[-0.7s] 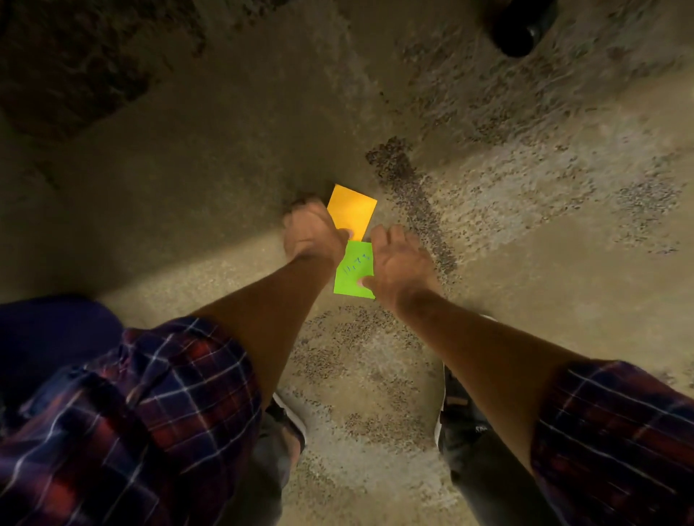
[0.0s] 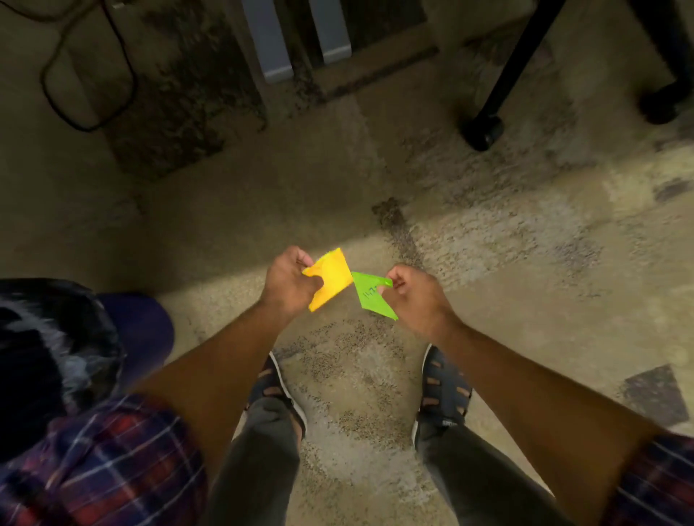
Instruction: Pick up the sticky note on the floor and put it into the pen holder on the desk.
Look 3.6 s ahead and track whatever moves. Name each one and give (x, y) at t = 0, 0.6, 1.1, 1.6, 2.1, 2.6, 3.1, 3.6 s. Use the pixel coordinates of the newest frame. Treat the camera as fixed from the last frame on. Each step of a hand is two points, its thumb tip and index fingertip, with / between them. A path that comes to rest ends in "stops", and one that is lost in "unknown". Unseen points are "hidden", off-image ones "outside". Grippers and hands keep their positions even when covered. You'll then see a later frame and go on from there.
orange sticky note pad: (329, 278) (152, 286) hidden hidden hidden hidden hidden hidden
green sticky note pad with writing: (375, 294) (259, 279) hidden hidden hidden hidden hidden hidden
left hand: (316, 288)/(313, 267) (133, 74)/(210, 118) unknown
right hand: (383, 288)/(389, 290) (257, 152)/(271, 149) unknown

